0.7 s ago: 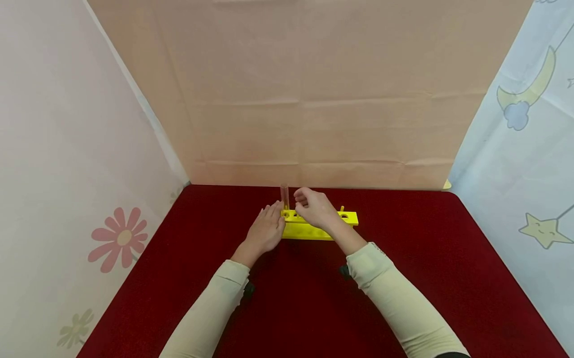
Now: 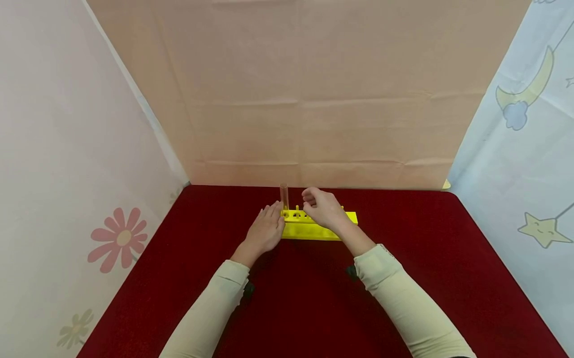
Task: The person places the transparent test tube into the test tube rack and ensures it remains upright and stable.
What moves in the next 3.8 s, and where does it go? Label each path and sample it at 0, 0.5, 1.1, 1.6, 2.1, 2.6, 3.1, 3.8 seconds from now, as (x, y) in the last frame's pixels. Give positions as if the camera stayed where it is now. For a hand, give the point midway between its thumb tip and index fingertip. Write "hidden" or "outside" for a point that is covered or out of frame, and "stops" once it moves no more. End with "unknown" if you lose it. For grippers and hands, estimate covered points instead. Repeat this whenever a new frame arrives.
right hand: (307, 202) (315, 200) (324, 199) (332, 200) (338, 199) (346, 199) (356, 201) (367, 203)

